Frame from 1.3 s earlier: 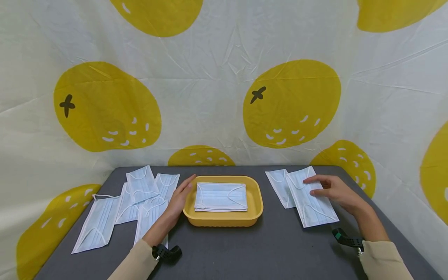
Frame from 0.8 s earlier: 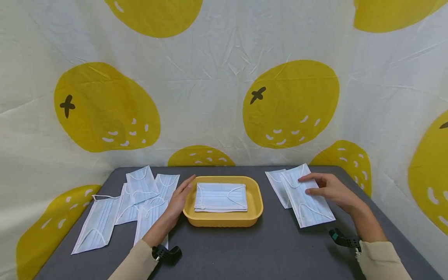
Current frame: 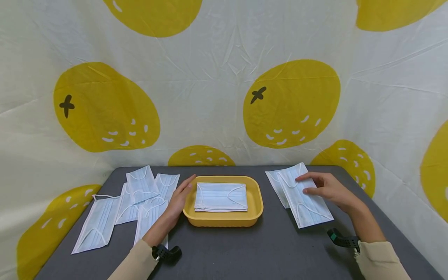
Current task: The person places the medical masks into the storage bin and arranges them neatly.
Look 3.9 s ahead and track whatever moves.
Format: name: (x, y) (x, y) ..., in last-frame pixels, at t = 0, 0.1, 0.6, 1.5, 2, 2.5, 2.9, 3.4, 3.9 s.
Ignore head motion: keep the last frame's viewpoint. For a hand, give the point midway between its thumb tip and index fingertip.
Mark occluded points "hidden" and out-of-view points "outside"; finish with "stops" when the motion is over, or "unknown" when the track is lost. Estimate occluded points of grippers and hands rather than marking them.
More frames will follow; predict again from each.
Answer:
light blue medical mask: (305, 196) (305, 196) (300, 196) (281, 194) (266, 188) (249, 183) (236, 182) (227, 186) (224, 192)
right hand: (305, 186) (304, 186) (299, 187) (281, 186) (266, 180) (249, 175) (239, 177) (231, 183) (228, 189)

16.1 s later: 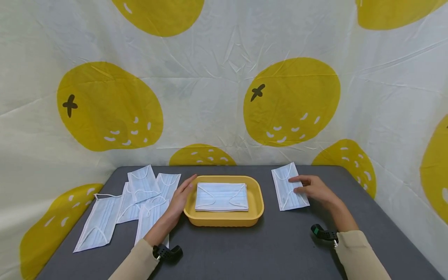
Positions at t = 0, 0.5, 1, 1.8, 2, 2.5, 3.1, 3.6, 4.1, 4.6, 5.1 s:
light blue medical mask: (290, 187) (290, 184) (288, 181) (284, 178) (282, 178) (277, 175) (267, 172) (257, 167) (242, 166) (233, 171) (226, 180)
right hand: (296, 187) (296, 183) (293, 180) (289, 178) (288, 178) (282, 176) (271, 173) (262, 168) (247, 166) (238, 170) (231, 179)

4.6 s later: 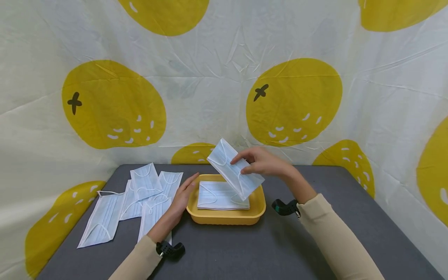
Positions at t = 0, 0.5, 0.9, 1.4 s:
light blue medical mask: (235, 170) (229, 178) (224, 188) (224, 192)
right hand: (241, 169) (233, 177) (232, 185) (232, 188)

